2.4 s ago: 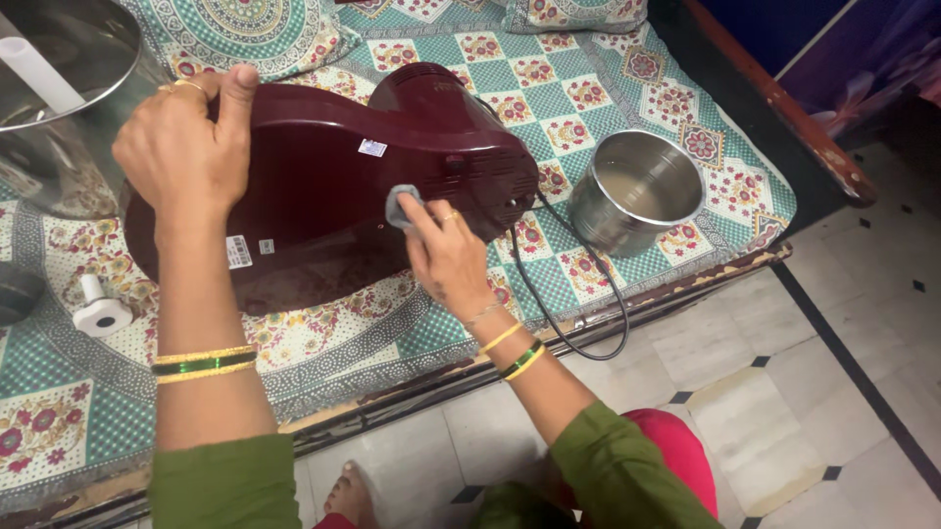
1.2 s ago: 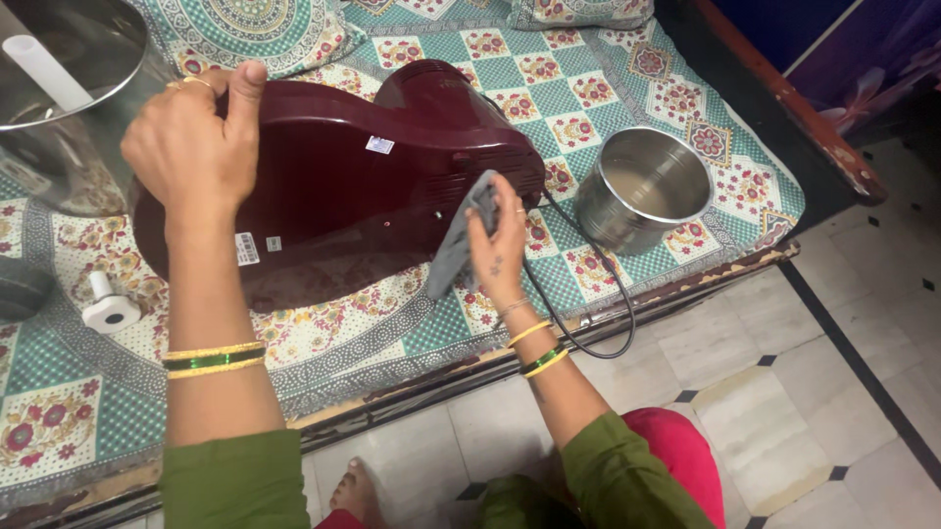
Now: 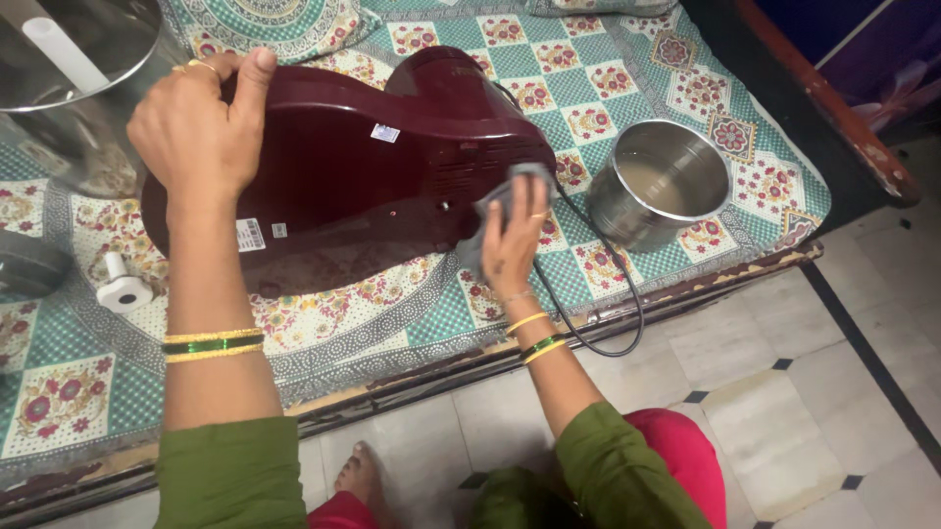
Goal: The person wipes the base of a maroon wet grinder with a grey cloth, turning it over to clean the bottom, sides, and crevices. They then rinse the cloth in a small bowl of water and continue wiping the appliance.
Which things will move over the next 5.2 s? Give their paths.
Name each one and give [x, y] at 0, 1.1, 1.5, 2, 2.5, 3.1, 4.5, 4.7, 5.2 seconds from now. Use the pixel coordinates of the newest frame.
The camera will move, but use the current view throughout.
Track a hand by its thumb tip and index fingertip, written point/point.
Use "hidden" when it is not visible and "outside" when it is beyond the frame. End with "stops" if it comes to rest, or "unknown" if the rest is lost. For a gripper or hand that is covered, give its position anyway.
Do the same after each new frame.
grey cloth: [507, 203] [508, 214] [412, 244] [423, 238] [482, 235] [453, 236] [496, 297] [497, 296] [427, 215]
maroon wet grinder base: [350, 173] [353, 176] [353, 175] [346, 180] [353, 176] [356, 171] [390, 132] [389, 131] [351, 152]
left hand: [262, 59]/[238, 65] [261, 56]/[235, 69] [260, 56]/[236, 70] [258, 55]/[237, 71] [257, 63]/[233, 79] [248, 75]/[228, 123] [261, 65]/[263, 86] [257, 62]/[258, 72] [261, 52]/[239, 47]
right hand: [486, 202]/[512, 175] [463, 202]/[507, 187] [353, 267]/[392, 222] [387, 258]/[441, 205] [476, 254]/[489, 223] [470, 248]/[462, 213] [517, 292]/[517, 280] [519, 292]/[521, 280] [436, 222]/[447, 203]

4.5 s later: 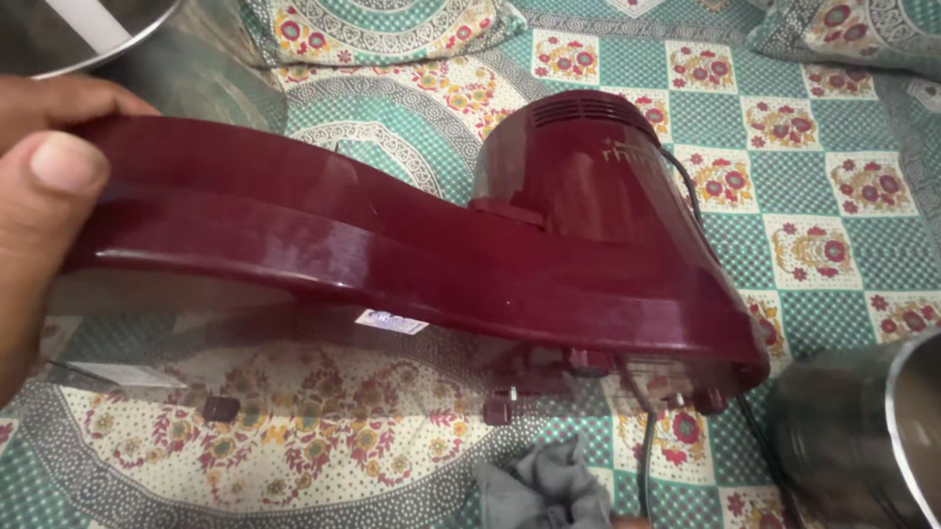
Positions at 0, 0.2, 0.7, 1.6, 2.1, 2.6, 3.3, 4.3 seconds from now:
grey cloth: [541, 488] [541, 495] [459, 366] [367, 435] [459, 456] [578, 446] [561, 427] [94, 344]
maroon wet grinder base: [404, 264] [399, 268] [293, 316] [311, 338] [291, 357] [310, 351] [283, 385] [266, 323]
left hand: [77, 129]/[170, 144] [58, 123]/[147, 122] [61, 102]/[71, 72] [76, 107]/[84, 78] [46, 146]/[63, 95] [89, 141]/[90, 108] [80, 184]/[7, 71] outside
right hand: [576, 494]/[582, 473] [579, 503]/[588, 485] [472, 378]/[497, 360] [462, 448]/[506, 381] [556, 468]/[557, 402] [650, 410]/[669, 394] [625, 385]/[651, 398] [101, 280]/[59, 145]

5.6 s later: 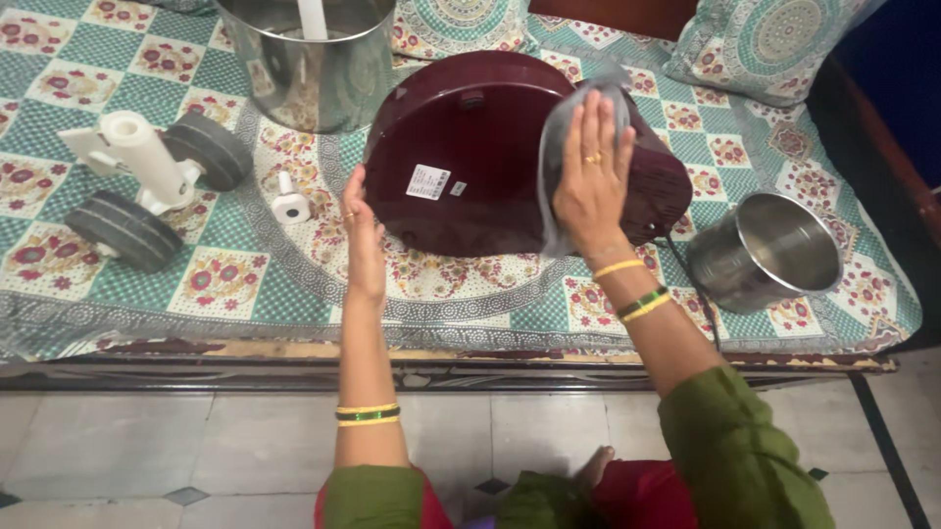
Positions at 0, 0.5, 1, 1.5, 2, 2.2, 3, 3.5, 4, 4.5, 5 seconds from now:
grey cloth: [566, 154] [420, 185] [406, 207] [484, 242] [492, 177] [421, 189] [577, 174] [436, 133] [485, 192] [769, 201] [763, 239]
small steel bowl: [766, 251] [766, 251] [766, 251] [766, 251] [766, 251] [766, 251] [766, 251] [766, 251] [766, 251] [766, 251] [807, 268]
maroon wet grinder base: [522, 159] [521, 154] [529, 162] [525, 164] [521, 161] [527, 163] [515, 162] [513, 160] [510, 156] [456, 179] [456, 179]
left hand: [348, 203]/[357, 166] [327, 205]/[327, 164] [305, 207]/[319, 176] [332, 202]/[352, 169] [362, 199]/[352, 172] [363, 203]/[353, 177] [367, 199]/[348, 173] [318, 208]/[341, 179] [385, 200]/[354, 190] [603, 285]/[609, 266] [785, 285]/[772, 243]
right hand: [564, 161]/[565, 117] [388, 161]/[375, 113] [378, 209]/[350, 176] [495, 259]/[450, 258] [503, 183]/[493, 137] [412, 198]/[388, 152] [604, 149]/[605, 109] [354, 156]/[361, 126] [500, 202]/[477, 181] [793, 203]/[799, 173] [712, 270]/[705, 256]

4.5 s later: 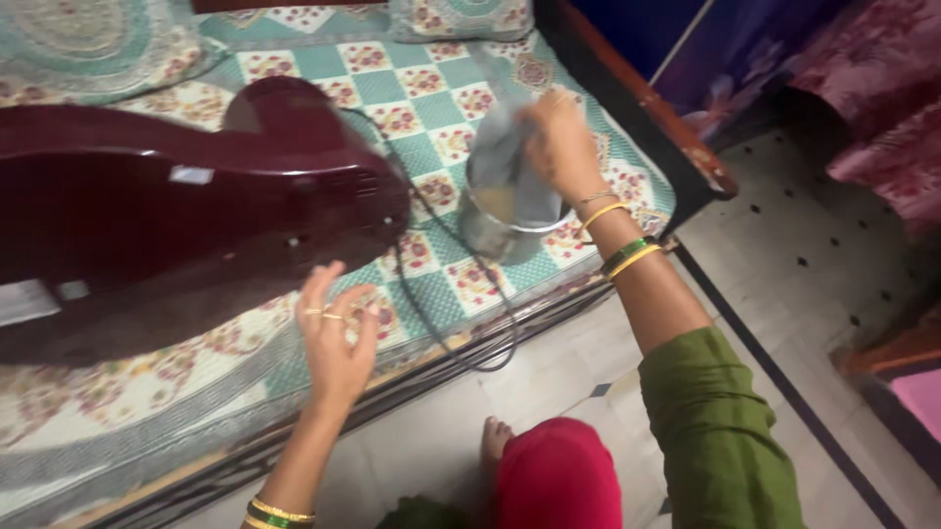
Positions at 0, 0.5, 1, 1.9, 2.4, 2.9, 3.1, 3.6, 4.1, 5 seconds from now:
grey cloth: [507, 159] [522, 195] [535, 228] [408, 302] [393, 284] [396, 308] [396, 316] [414, 273] [401, 289] [412, 286]
small steel bowl: [515, 206] [583, 202] [564, 206] [408, 294] [404, 291] [397, 302] [394, 298] [397, 301] [406, 301] [410, 302]
left hand: [371, 309]/[367, 288] [562, 229]/[539, 192] [559, 264]/[519, 239] [424, 367]/[378, 347] [423, 367]/[368, 308] [418, 374]/[346, 293] [418, 369]/[344, 289] [417, 373]/[346, 288] [423, 378]/[367, 298] [422, 379]/[367, 300]
right hand: [529, 154]/[518, 124] [521, 227]/[515, 213] [543, 238]/[531, 224] [431, 310]/[422, 297] [413, 286]/[412, 264] [399, 348]/[379, 340] [407, 328]/[376, 312] [409, 304]/[402, 262] [424, 295]/[401, 281] [421, 299]/[393, 281]

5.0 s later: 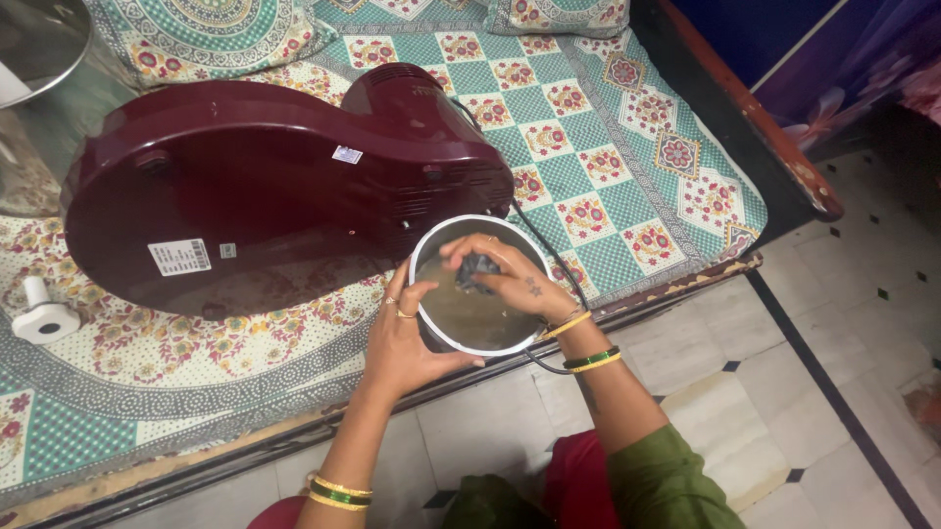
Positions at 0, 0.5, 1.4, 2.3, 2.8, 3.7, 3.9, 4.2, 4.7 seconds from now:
grey cloth: [475, 272] [477, 265] hidden [707, 215] [671, 215] hidden hidden hidden hidden
small steel bowl: [479, 288] [480, 287] [485, 282] [685, 227] [673, 209] [656, 215] stops
left hand: [479, 364]/[432, 282] [480, 363]/[432, 281] [477, 355]/[433, 300] [675, 284]/[639, 231] [649, 254]/[640, 188] [667, 260]/[619, 165] [667, 261]/[622, 166] [664, 262]/[627, 168] [670, 261]/[635, 167]
right hand: [481, 285]/[457, 265] [455, 271]/[469, 266] [451, 278]/[473, 295] [687, 215]/[719, 181] [677, 217]/[677, 199] [663, 175]/[665, 200] [669, 177]/[668, 203] [662, 186]/[661, 209] [658, 181]/[664, 205]

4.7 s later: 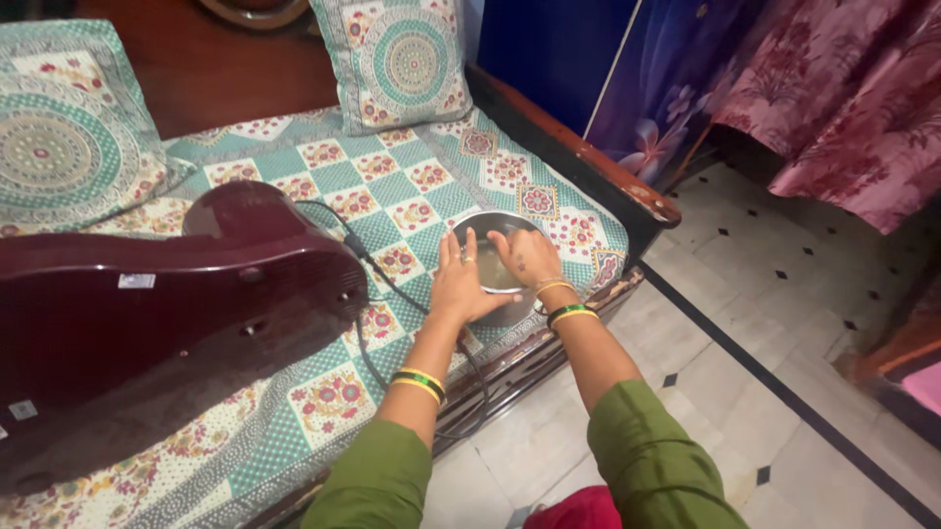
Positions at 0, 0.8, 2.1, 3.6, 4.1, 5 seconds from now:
grey cloth: hidden hidden [342, 399] [201, 406] [185, 387] [307, 275]
small steel bowl: [497, 264] [496, 265] [451, 280] stops
left hand: [519, 302]/[465, 228] [517, 305]/[465, 231] outside [123, 374]/[125, 364] [170, 418]/[152, 395] outside
right hand: [492, 235]/[509, 253] [496, 240]/[506, 256] [357, 418]/[364, 407] [241, 442]/[222, 381] [229, 396]/[205, 371] [299, 292]/[308, 275]

